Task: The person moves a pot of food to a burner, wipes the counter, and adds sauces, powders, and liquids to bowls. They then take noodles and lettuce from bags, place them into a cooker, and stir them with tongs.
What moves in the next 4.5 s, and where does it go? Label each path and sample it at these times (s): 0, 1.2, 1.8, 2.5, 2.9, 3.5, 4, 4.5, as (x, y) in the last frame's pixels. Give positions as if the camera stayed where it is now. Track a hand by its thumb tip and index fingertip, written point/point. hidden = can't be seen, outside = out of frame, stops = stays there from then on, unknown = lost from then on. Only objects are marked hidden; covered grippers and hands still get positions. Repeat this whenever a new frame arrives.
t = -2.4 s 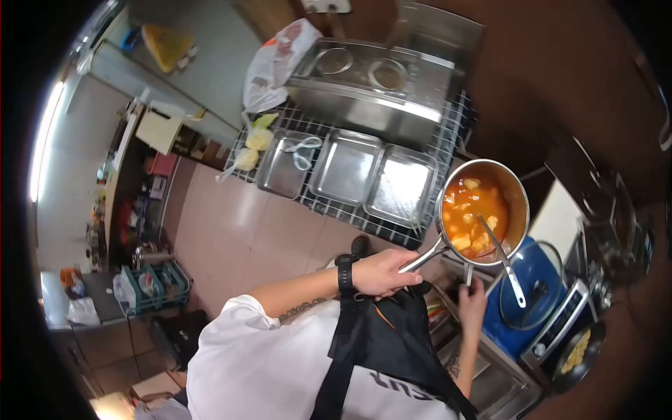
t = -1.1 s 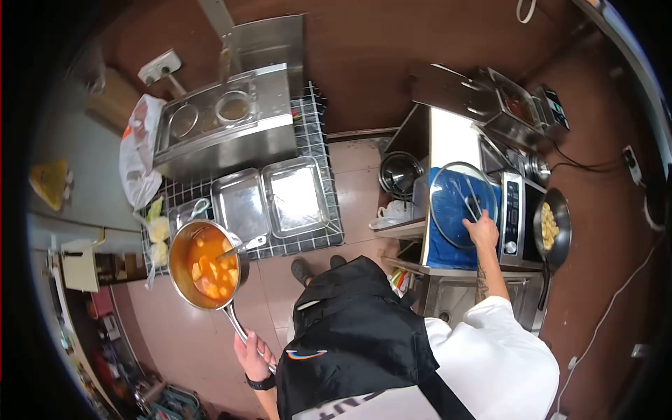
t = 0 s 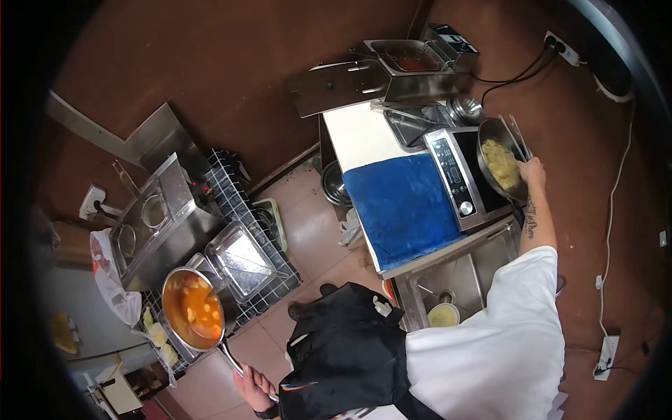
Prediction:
steel saucepan of orange soup: (197, 308) (192, 399) outside hidden hidden hidden hidden hidden
left hand: (244, 367)/(246, 367) outside outside unknown
right hand: (520, 163)/(529, 162) (232, 313)/(242, 305) (206, 361)/(211, 353) outside/(145, 418) outside unknown

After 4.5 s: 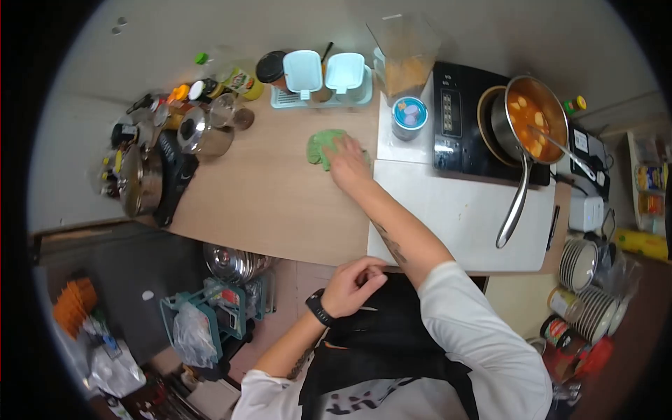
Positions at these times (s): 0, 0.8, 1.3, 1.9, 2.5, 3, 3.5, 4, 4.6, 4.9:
green cloth: (328, 148) (379, 194) (355, 190) stops
blue-patterned bowl: hidden hidden hidden hidden hidden (614, 318) (608, 343) (296, 251) (222, 206) (220, 204)
blue-patterned bowl: hidden hidden hidden hidden hidden (614, 317) (613, 335) (339, 232) (279, 185) (266, 184)
left hand: (384, 282)/(386, 266) (374, 289)/(377, 258) (377, 288)/(378, 255) (380, 285)/(377, 257) (390, 304)/(397, 276) (443, 299)/(442, 278) (472, 310)/(475, 291) (270, 230)/(305, 228) (200, 221)/(209, 212) (206, 225)/(212, 211)
right hand: (336, 158)/(327, 145) (392, 222)/(388, 204) (394, 186)/(408, 167) (450, 99)/(448, 90) (493, 337)/(497, 319) (609, 322)/(609, 323) (603, 355)/(606, 349) (308, 288)/(316, 273) (254, 228)/(258, 203) (177, 137)/(172, 125)

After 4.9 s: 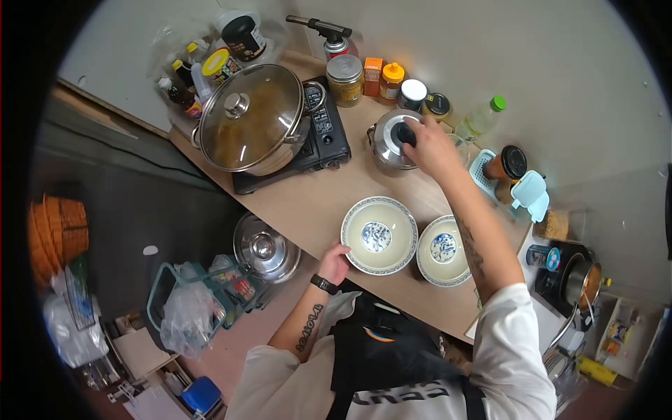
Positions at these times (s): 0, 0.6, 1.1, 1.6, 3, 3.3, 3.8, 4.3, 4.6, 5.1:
blue-patterned bowl: (378, 235) (365, 221) (372, 209) (369, 202) stops
steel lid with black knob: (399, 136) (508, 249) hidden hidden (500, 241) stops
metal spoon: hidden (418, 136) (418, 136) (405, 140) (418, 150) (423, 141) (409, 165) (425, 159) (429, 157) (421, 170)
left hand: (347, 248)/(353, 232) (333, 234)/(340, 212) (340, 227)/(343, 205) stops
right hand: (409, 143)/(409, 121) (514, 249)/(523, 246) (434, 126)/(433, 119) (416, 130)/(418, 128) (431, 151)/(432, 148) (438, 144)/(437, 139) (417, 167)/(416, 163) (454, 159)/(448, 159) (459, 160)/(453, 159) (457, 170)/(450, 170)

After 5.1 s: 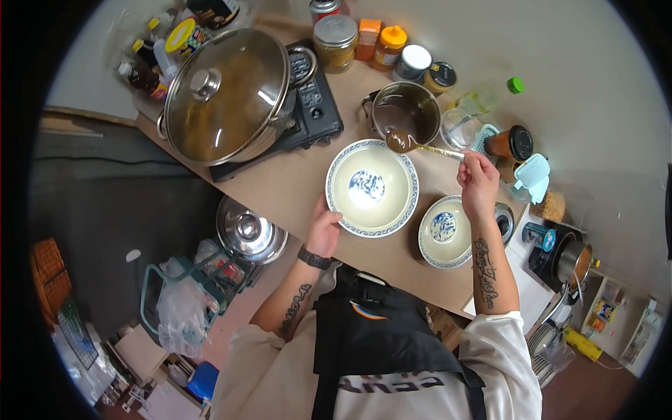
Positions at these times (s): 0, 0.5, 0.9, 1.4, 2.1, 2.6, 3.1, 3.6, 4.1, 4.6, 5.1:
blue-patterned bowl: (372, 188) (369, 190) (368, 192) (368, 194) (367, 199) (371, 208) stops
steel lid with black knob: (504, 223) (504, 223) (504, 223) (504, 223) (504, 223) (497, 224) (464, 148) (407, 112) (413, 117) stops
metal spoon: (424, 147) (386, 193) (393, 190) (403, 195) (424, 130) hidden hidden hidden hidden hidden hidden
plastic cup of red-brown sauce: (504, 144) (504, 144) (504, 144) (504, 144) (504, 144) (504, 144) (504, 144) (504, 144) (504, 144) (502, 143) (497, 235)
black cup lid: (521, 142) (521, 142) (521, 142) (521, 142) (521, 142) (521, 142) (521, 142) (521, 142) (521, 142) (518, 139) (548, 259)
right hand: (469, 154)/(461, 153) (418, 211)/(416, 205) (426, 215)/(425, 210) (440, 214)/(438, 209) (446, 129)/(445, 128) (503, 219)/(513, 212) (478, 164)/(488, 143) (422, 129)/(434, 109) (533, 256)/(536, 249) (522, 261)/(526, 248) (533, 268)/(551, 238)

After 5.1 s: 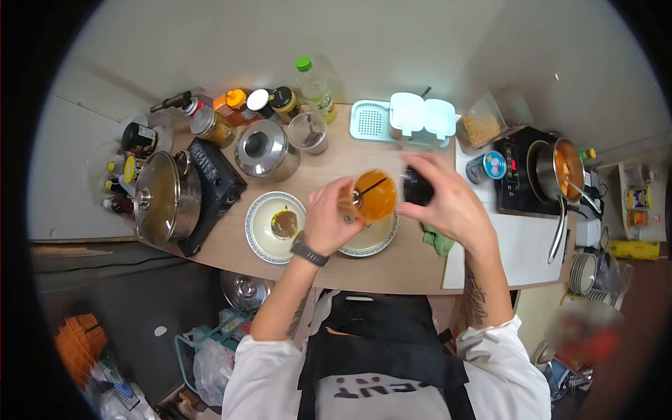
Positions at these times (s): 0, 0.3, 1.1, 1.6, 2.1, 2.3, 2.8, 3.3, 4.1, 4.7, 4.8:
plastic cup of red-brown sauce: (369, 196) (339, 248) (319, 260) (326, 244) (328, 228) (323, 225) (316, 232) (324, 235) (355, 227) (378, 210) (382, 203)
black cup lid: (417, 186) (466, 221) (465, 229) (465, 229) (465, 229) (465, 229) (465, 229) (467, 228) (469, 227) (397, 209) (398, 201)
long black sauce spoon: (372, 187) (341, 237) (318, 252) (343, 245) (373, 220) (388, 215) (379, 206) (383, 219) (362, 222) hidden hidden
left hand: (363, 218)/(350, 180) (345, 264)/(320, 228) (316, 273)/(301, 245) (316, 261)/(304, 232) (321, 249)/(307, 218) (317, 244)/(302, 215) (312, 252)/(294, 222) (316, 253)/(301, 224) (361, 251)/(344, 215) (387, 231)/(378, 194) (388, 224)/(380, 186)
right hand: (406, 207)/(407, 161) (457, 230)/(476, 206) (340, 269)/(334, 260) (367, 239)/(361, 242) (407, 219)/(402, 219) (418, 216)/(414, 216) (401, 212)/(401, 209) (420, 222)/(418, 221) (470, 239)/(482, 215) (406, 226)/(395, 186) (408, 219)/(394, 179)

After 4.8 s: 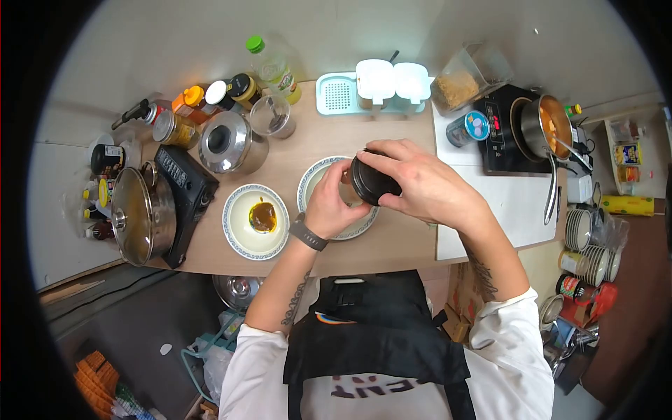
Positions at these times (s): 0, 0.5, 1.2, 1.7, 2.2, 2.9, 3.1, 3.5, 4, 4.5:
plastic cup of red-brown sauce: (359, 181) (323, 97) (332, 89) stops
black cup lid: (375, 177) (328, 82) (331, 76) stops
light blue seasoning box of yellow powder: (375, 82) (375, 82) (384, 116) (318, 213) (235, 272) (255, 258) (279, 246) (293, 230) (308, 220) (315, 216)
small black seasoning spoon: (395, 57) (395, 57) (401, 87) (325, 212) (272, 214) (266, 241) (296, 230) (362, 199) (330, 212) (320, 209)
left hand: (369, 202)/(354, 162) (344, 102)/(316, 85) (385, 139)/(389, 144) (316, 259)/(320, 247) (249, 305)/(255, 299) (263, 292)/(267, 286) (281, 280)/(281, 281) (292, 268)/(295, 265) (306, 259)/(310, 252) (312, 256)/(315, 248)
right hand: (389, 196)/(367, 153) (458, 157)/(468, 138) (435, 148)/(437, 134) (339, 205)/(336, 205) (276, 206)/(272, 211) (274, 237)/(273, 238) (305, 225)/(302, 226) (387, 195)/(376, 198) (357, 217)/(355, 215) (341, 226)/(339, 222)

